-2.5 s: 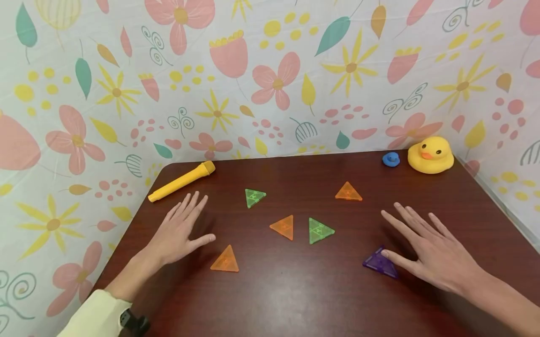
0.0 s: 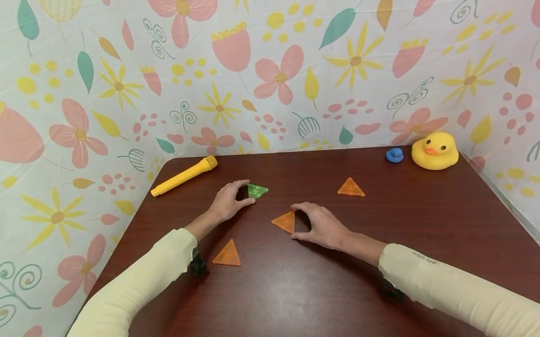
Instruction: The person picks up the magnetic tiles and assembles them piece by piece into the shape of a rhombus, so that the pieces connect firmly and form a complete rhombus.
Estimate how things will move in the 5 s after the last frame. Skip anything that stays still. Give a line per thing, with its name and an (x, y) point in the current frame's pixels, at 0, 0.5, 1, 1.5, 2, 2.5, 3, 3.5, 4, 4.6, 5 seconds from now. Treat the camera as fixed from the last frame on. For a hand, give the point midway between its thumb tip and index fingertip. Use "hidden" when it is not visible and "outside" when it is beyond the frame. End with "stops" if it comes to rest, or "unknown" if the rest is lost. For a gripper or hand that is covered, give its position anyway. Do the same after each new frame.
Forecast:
green triangular magnetic tile: (256, 191) (257, 192) (257, 194) (258, 193) (258, 193) (258, 196) (263, 198) (273, 204) (280, 207) stops
left hand: (261, 190) (262, 191) (263, 192) (263, 192) (263, 191) (263, 193) (268, 195) (279, 202) (285, 206) (287, 209) (288, 209)

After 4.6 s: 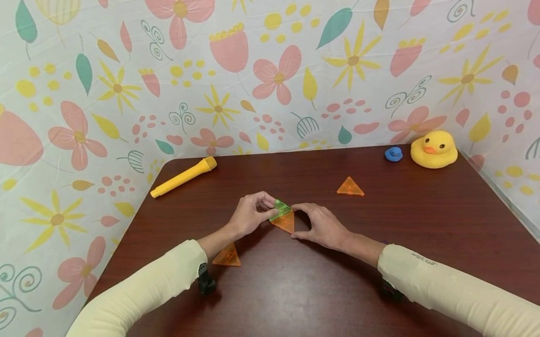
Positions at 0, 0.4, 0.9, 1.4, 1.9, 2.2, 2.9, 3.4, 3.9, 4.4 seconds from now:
left hand: (286, 208) (287, 209) (287, 211) (283, 212) (265, 223) (252, 238) (241, 251) stops

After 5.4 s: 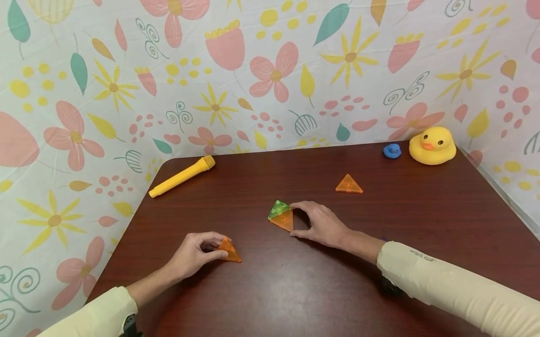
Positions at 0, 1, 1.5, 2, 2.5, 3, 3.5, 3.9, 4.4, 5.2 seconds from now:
orange triangular magnetic tile: (229, 252) (247, 231) (273, 220) (284, 221) stops
left hand: (238, 249) (255, 230) (279, 219) (290, 223) (289, 221) (286, 220) (287, 219) (287, 218) stops

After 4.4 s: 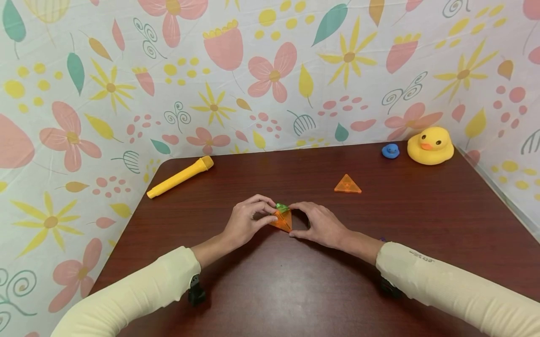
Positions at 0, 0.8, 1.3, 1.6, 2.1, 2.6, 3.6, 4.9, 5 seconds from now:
left hand: (286, 218) (284, 214) (280, 219) (280, 219) (280, 220) (280, 220) (279, 220) (320, 214) (324, 219)
right hand: (298, 221) (298, 219) (297, 220) (298, 220) (297, 219) (298, 219) (318, 205) (355, 178) (355, 178)

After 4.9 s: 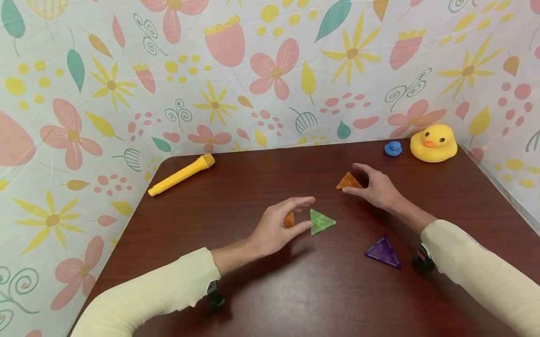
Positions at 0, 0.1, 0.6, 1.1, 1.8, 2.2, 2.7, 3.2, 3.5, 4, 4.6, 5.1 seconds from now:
left hand: (322, 212) (326, 218) (331, 230) stops

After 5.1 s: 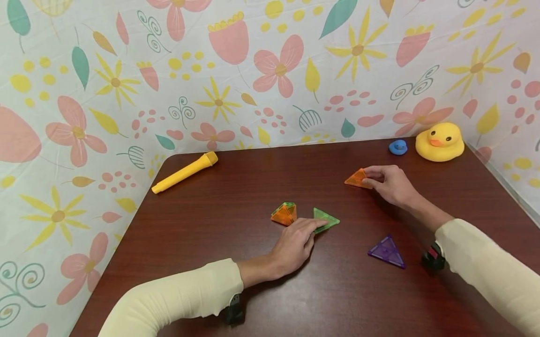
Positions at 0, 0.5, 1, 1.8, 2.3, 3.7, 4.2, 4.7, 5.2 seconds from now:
orange triangular magnetic tile: (357, 179) (353, 180) (343, 186) (325, 204) stops
right hand: (372, 177) (368, 178) (358, 185) (338, 206) (337, 207) (337, 206) (340, 207) (354, 206) (372, 219)

